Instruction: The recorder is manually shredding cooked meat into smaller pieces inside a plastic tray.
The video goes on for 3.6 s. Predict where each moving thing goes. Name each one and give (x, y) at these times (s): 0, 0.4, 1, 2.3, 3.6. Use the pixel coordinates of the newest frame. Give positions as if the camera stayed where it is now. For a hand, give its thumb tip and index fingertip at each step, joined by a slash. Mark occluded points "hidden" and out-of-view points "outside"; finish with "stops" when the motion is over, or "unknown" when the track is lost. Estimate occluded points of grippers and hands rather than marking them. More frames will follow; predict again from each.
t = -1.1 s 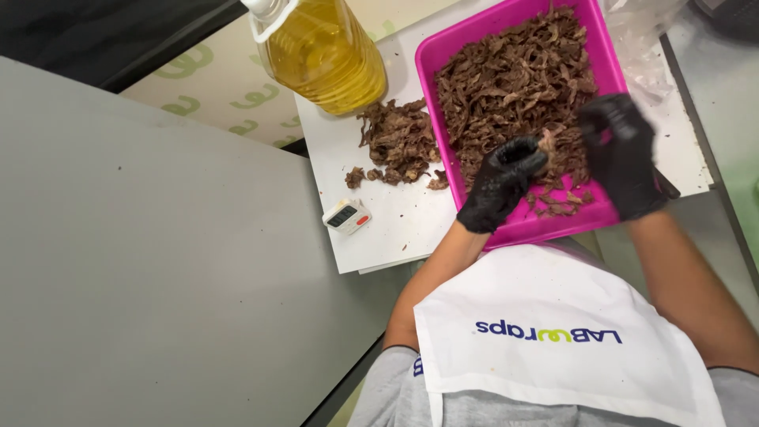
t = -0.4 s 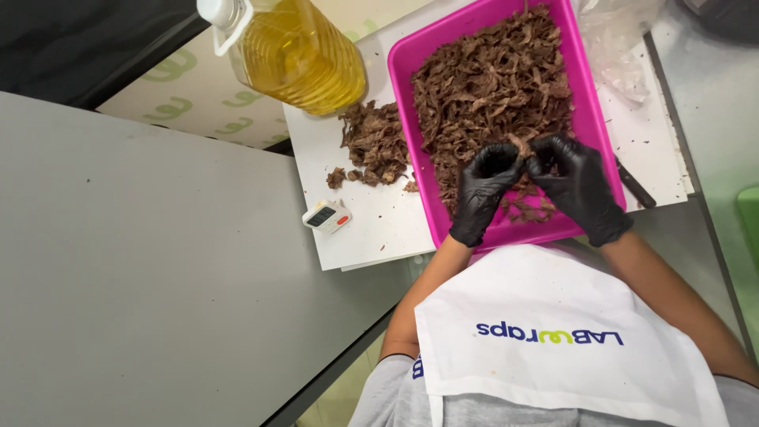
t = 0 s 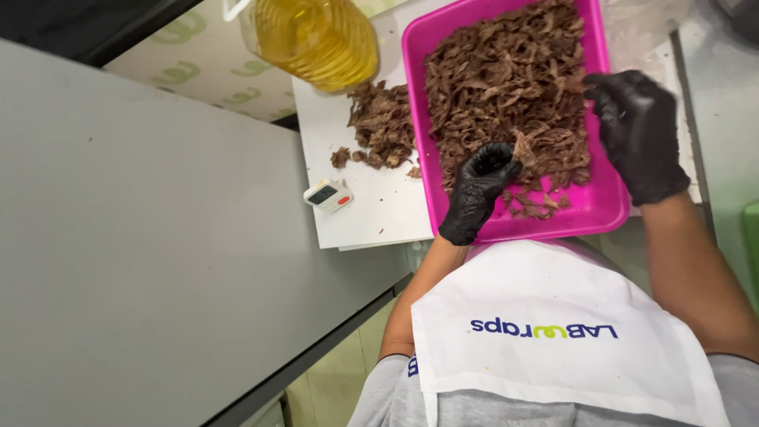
chunk of cooked meat: (522, 148) (514, 150) (487, 143) (535, 159) (521, 135)
left hand: (511, 169)/(507, 149) (506, 168)/(505, 151) (480, 144)/(475, 134) (520, 165)/(527, 152) (498, 139)/(509, 122)
right hand: (600, 106)/(574, 95) (524, 156)/(519, 143) (508, 193)/(512, 185) (538, 136)/(538, 145) (540, 141)/(542, 132)

